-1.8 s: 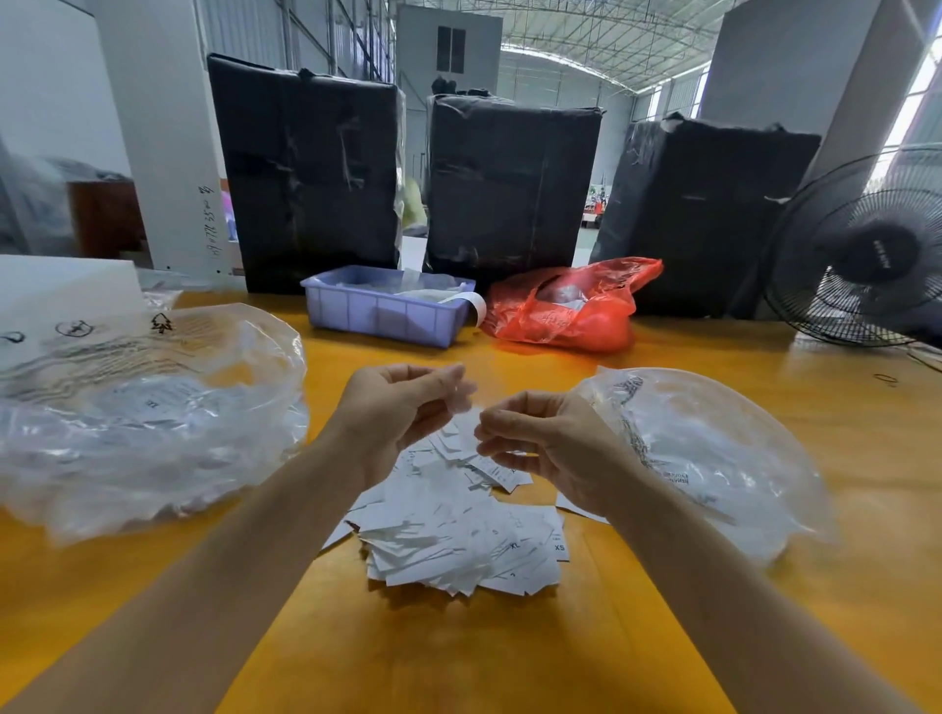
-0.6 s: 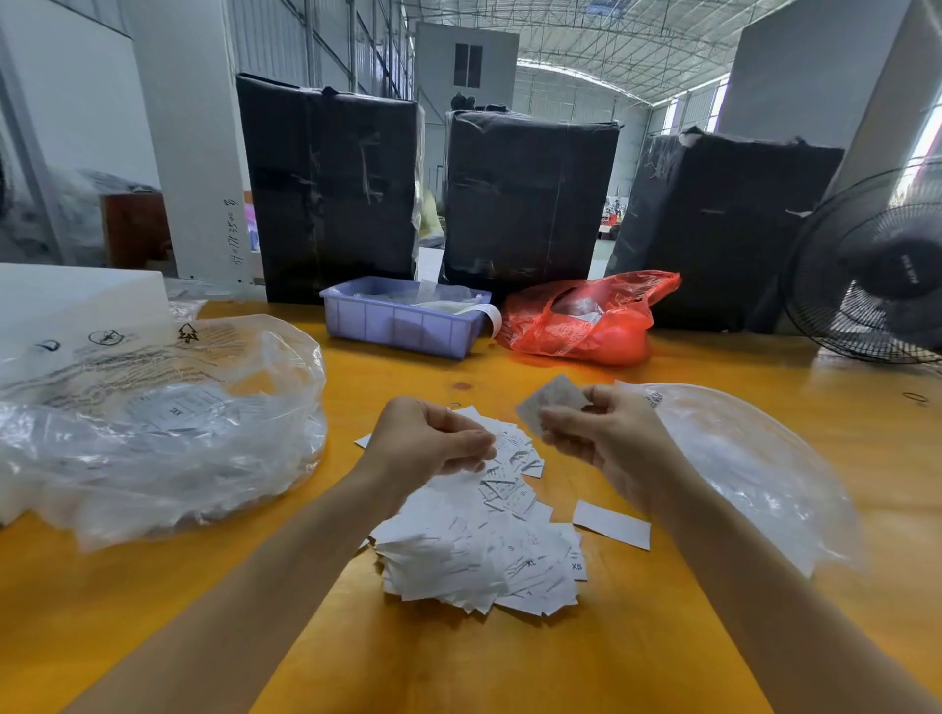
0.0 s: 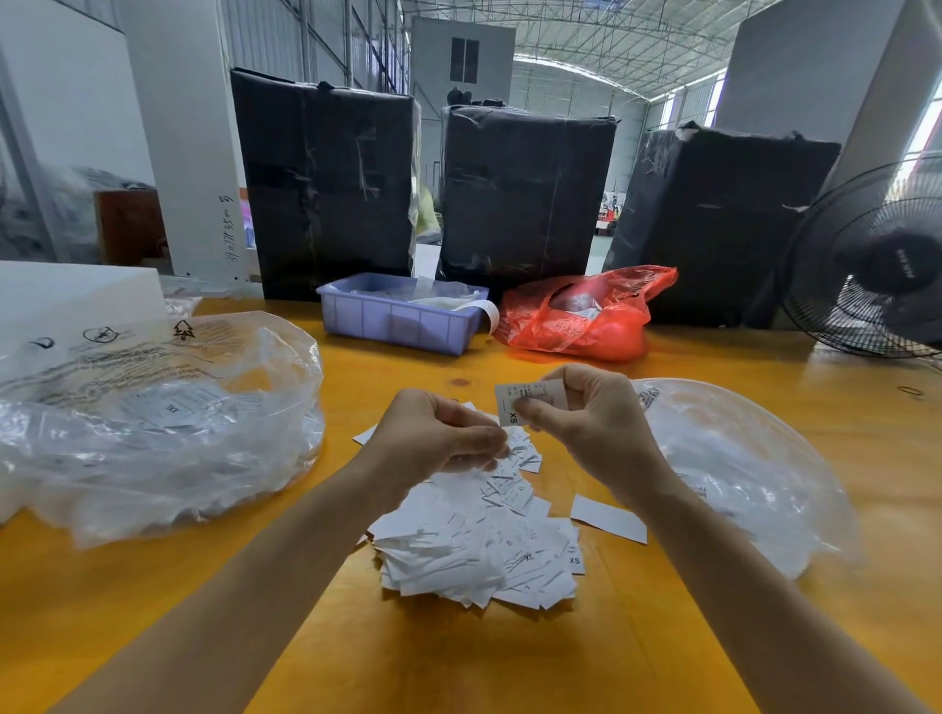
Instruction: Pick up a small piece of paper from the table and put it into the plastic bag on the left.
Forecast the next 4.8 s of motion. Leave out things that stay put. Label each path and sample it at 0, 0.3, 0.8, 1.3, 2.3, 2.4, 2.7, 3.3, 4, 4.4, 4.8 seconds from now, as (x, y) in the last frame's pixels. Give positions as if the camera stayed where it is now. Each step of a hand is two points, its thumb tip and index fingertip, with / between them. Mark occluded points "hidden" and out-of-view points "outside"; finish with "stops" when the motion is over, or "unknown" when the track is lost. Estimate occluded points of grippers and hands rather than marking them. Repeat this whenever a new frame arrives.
small white paper label: (530, 400) (523, 407) (501, 444) (484, 464) (401, 383) (299, 358) hidden hidden hidden hidden hidden
small clear plastic sleeve: (503, 439) (504, 441) (492, 448) (484, 461) (403, 377) (301, 354) hidden hidden hidden hidden hidden
small clear plastic sleeve: hidden hidden hidden hidden hidden hidden hidden hidden (586, 363) (510, 445) (483, 391)
left hand: (503, 437)/(504, 434) (500, 433)/(503, 434) (502, 405)/(506, 444) (496, 406)/(503, 443) (389, 380)/(382, 385) (285, 348)/(281, 356) unknown
right hand: (514, 404)/(525, 401) (505, 413)/(515, 410) (505, 431)/(482, 429) (488, 424)/(471, 432) (616, 381)/(614, 374) (671, 404)/(664, 401) unknown

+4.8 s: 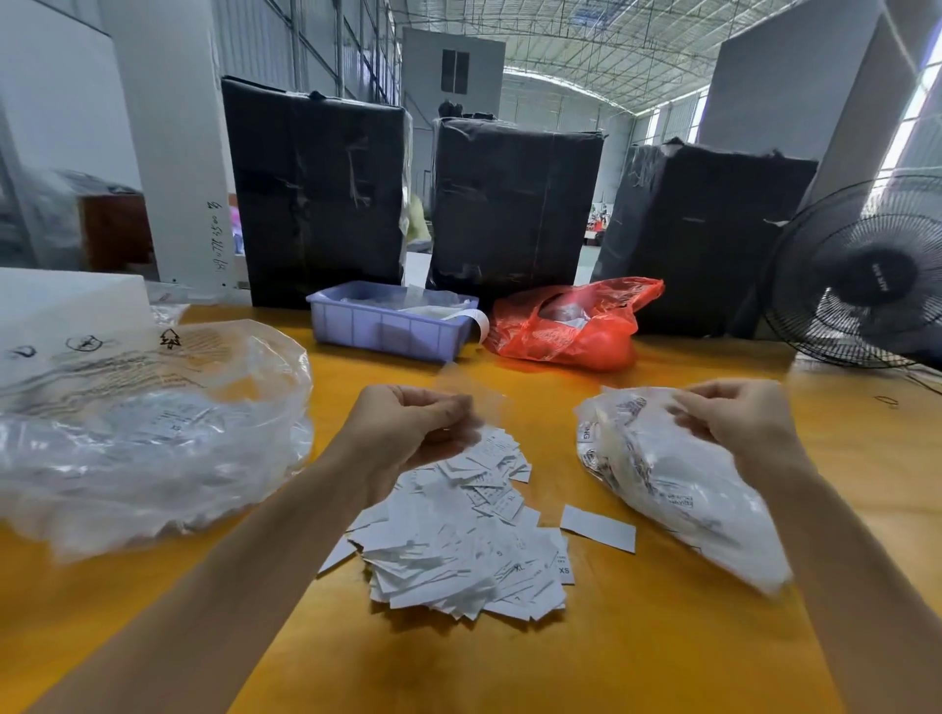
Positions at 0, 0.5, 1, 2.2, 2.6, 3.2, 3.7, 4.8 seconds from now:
small white paper label: hidden hidden hidden hidden (516, 477) (528, 382) (514, 401) (511, 464)
small clear plastic sleeve: (474, 402) (481, 439) (439, 416) (439, 440) (467, 457) (481, 464) (491, 464) (480, 471)
left hand: (473, 400)/(473, 409) (496, 445)/(467, 450) (446, 409)/(431, 424) (438, 432)/(431, 437) (468, 453)/(459, 450) (486, 464)/(480, 466) (493, 470)/(492, 463) (502, 441)/(501, 468)
right hand: (673, 400)/(675, 403) (604, 381)/(622, 368) (499, 449)/(504, 462) (498, 483)/(477, 453) (521, 460)/(525, 461) (514, 396)/(515, 391) (501, 417)/(498, 404) (500, 487)/(496, 469)

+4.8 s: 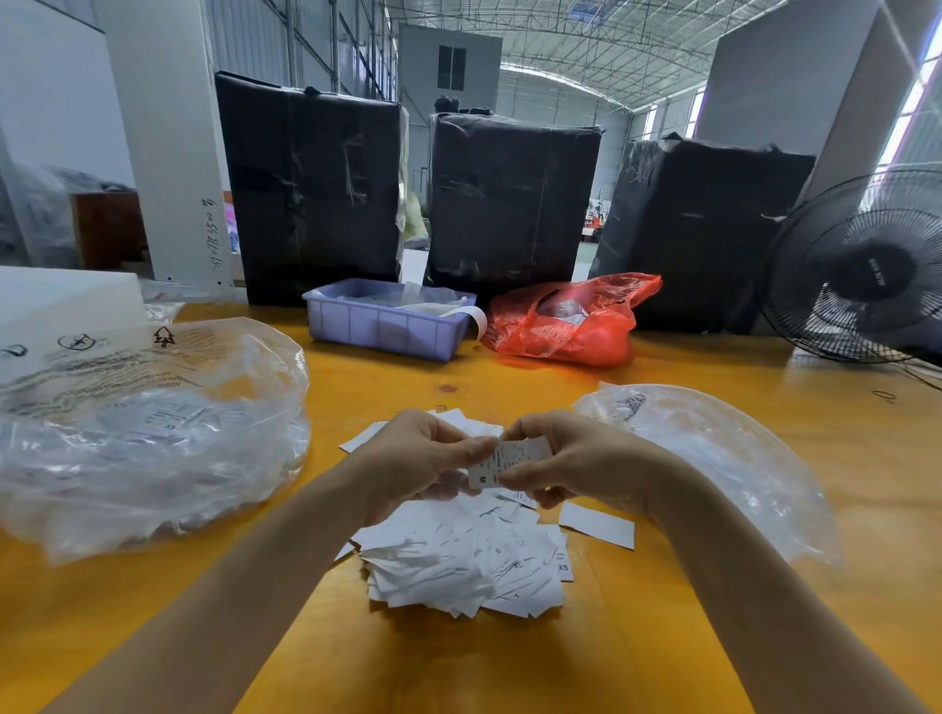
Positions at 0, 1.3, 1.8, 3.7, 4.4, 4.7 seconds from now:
small white paper label: (509, 461) (525, 418) (525, 422) (485, 444) hidden hidden
small clear plastic sleeve: (478, 468) (472, 452) (472, 453) (486, 441) hidden hidden
left hand: (500, 438)/(499, 464) (487, 434)/(491, 455) (484, 430)/(489, 454) (472, 452)/(469, 453) unknown
right hand: (498, 484)/(494, 466) (515, 425)/(514, 431) (514, 431)/(514, 434) (515, 413)/(518, 407) (697, 447)/(706, 476) (598, 366)/(586, 369)

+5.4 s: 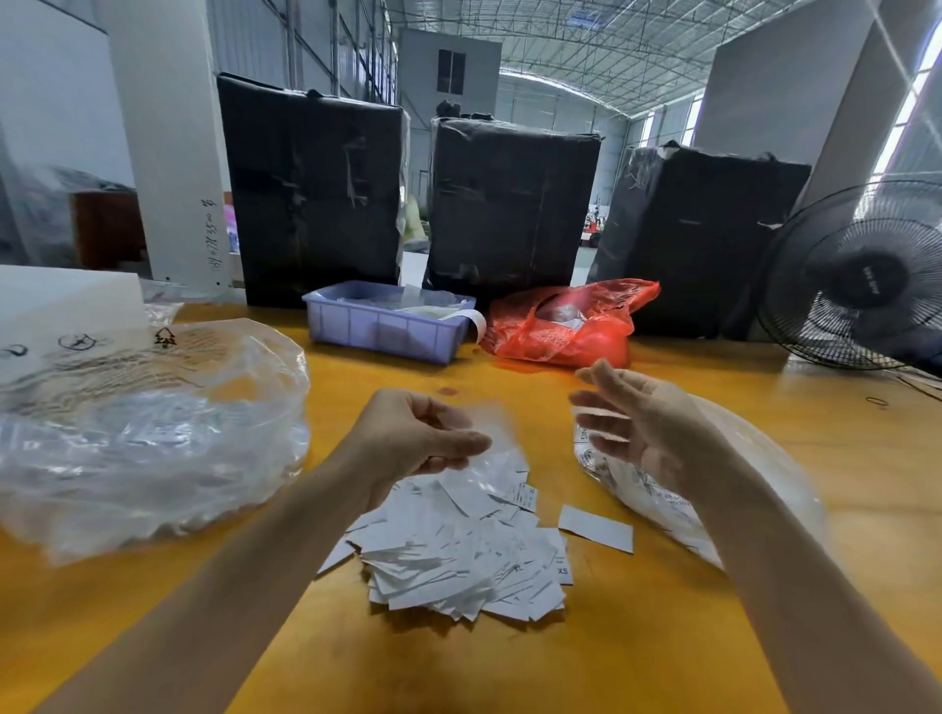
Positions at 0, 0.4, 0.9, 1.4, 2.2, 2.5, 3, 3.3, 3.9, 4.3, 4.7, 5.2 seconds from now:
small white paper label: (596, 529) (596, 529) (596, 529) hidden hidden (554, 500) (533, 512) (527, 458) (527, 488) (530, 462) (575, 424) (525, 424)
small clear plastic sleeve: (490, 439) (493, 441) (468, 426) (478, 443) (469, 447) (462, 455) (486, 476) (487, 487) (474, 492) (511, 491) (484, 451) (464, 428)
left hand: (492, 449)/(471, 429) (500, 448)/(485, 442) (486, 435)/(473, 436) (486, 445)/(487, 445) (496, 463)/(476, 432) (494, 477)/(475, 446) (534, 513)/(509, 489) (527, 476)/(496, 460) (518, 473)/(493, 443) (543, 484)/(532, 476) (498, 441)/(490, 438) (497, 436)/(479, 420)
right hand: (585, 370)/(569, 378) (561, 364)/(555, 373) (680, 414)/(700, 411) (575, 495)/(575, 514) (613, 502)/(563, 469) (582, 479)/(574, 452) (560, 483)/(555, 469) (536, 474)/(517, 475) (513, 481)/(505, 487) (520, 483)/(527, 493) (552, 435)/(565, 411) (504, 415)/(509, 413)

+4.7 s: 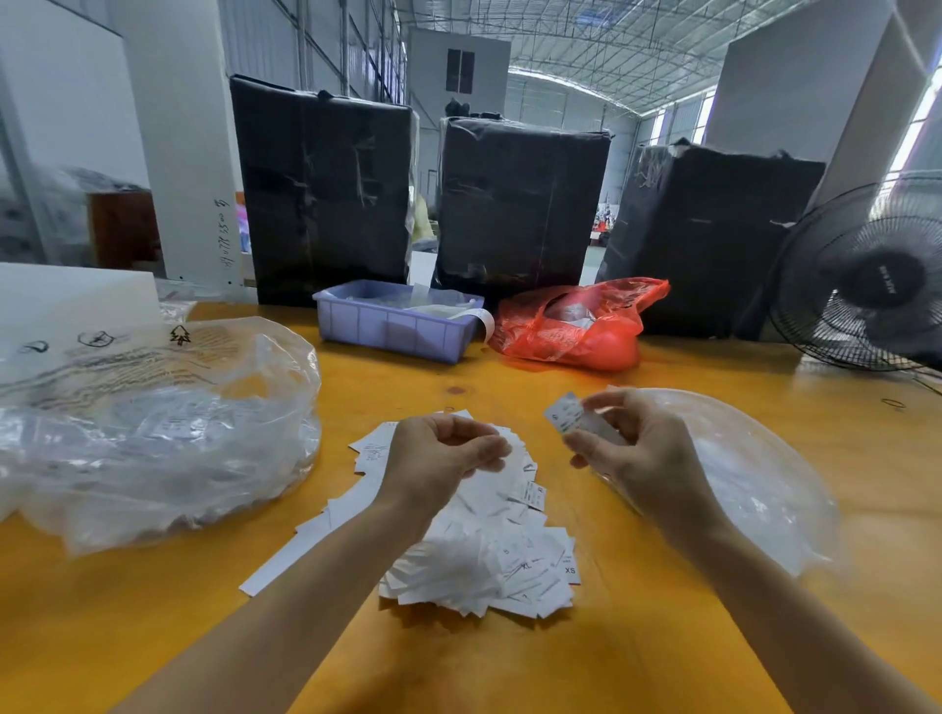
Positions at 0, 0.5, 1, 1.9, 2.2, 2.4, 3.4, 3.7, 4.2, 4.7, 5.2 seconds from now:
small white paper label: (584, 423) (535, 421) (527, 442) (511, 464) (553, 414) (549, 421) (532, 465) (520, 455) (469, 469) (495, 464) (423, 403)
small clear plastic sleeve: (493, 449) (475, 423) (486, 441) (502, 463) (499, 453) (499, 455) (512, 473) (507, 463) (469, 466) (497, 459) (424, 399)
left hand: (508, 439)/(499, 437) (506, 434)/(488, 419) (507, 432)/(498, 431) (509, 442)/(504, 448) (502, 440)/(490, 430) (504, 438)/(493, 430) (518, 458)/(508, 451) (505, 437)/(502, 445) (481, 413)/(477, 424) (489, 456)/(479, 463) (416, 400)/(405, 405)
right hand: (562, 434)/(575, 410) (514, 413)/(518, 411) (500, 449)/(504, 435) (510, 479)/(506, 441) (535, 420)/(539, 409) (532, 423)/(536, 418) (511, 478)/(510, 456) (521, 437)/(513, 421) (484, 434)/(469, 440) (502, 441)/(504, 441) (685, 454)/(689, 449)

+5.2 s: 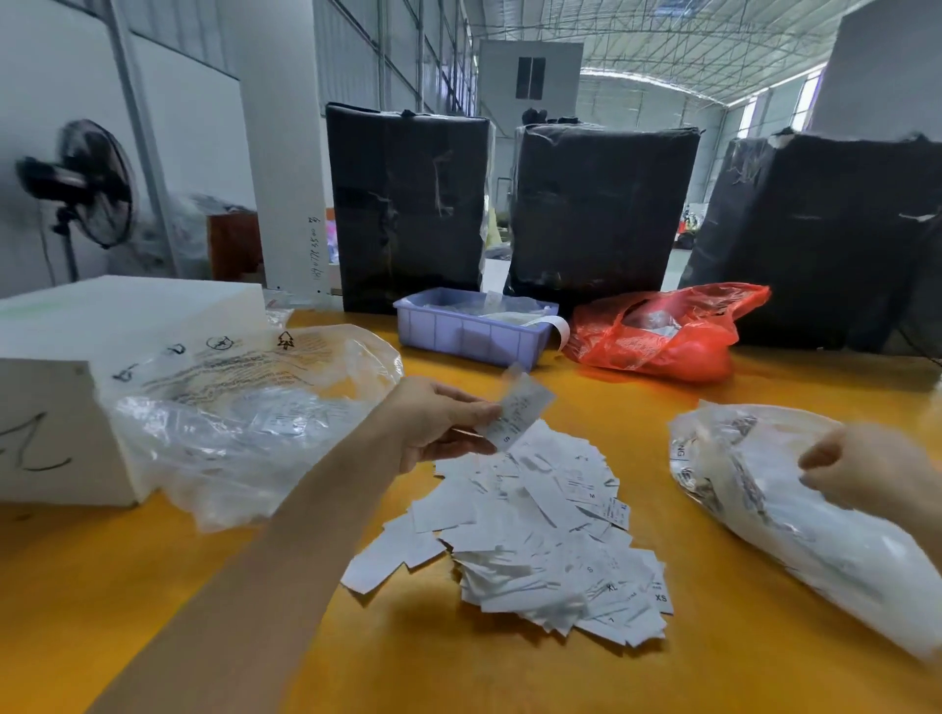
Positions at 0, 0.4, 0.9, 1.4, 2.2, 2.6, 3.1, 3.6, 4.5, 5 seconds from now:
small white paper label: (514, 412) (448, 412) (370, 411) (296, 410) stops
small clear plastic sleeve: (515, 408) (449, 408) (371, 409) (296, 410) stops
small clear plastic sleeve: hidden hidden (700, 418) (587, 448) (586, 422) (592, 435) (554, 439) (535, 439) stops
left hand: (501, 408)/(489, 412) (259, 404)/(255, 406) (511, 341)/(482, 326) (606, 470)/(584, 440) (592, 435)/(565, 414) (606, 447)/(567, 399) (565, 448)/(537, 441) (548, 448)/(519, 427) (561, 446)/(540, 426) (560, 442)/(535, 421)
right hand: (797, 481)/(802, 475) (821, 508)/(821, 508) (695, 388)/(694, 387) (633, 374)/(599, 409) (599, 442)/(594, 446) (585, 446)/(593, 447) (626, 438)/(619, 450) (560, 489)/(573, 446) (581, 412)/(588, 397) (570, 428)/(576, 413)

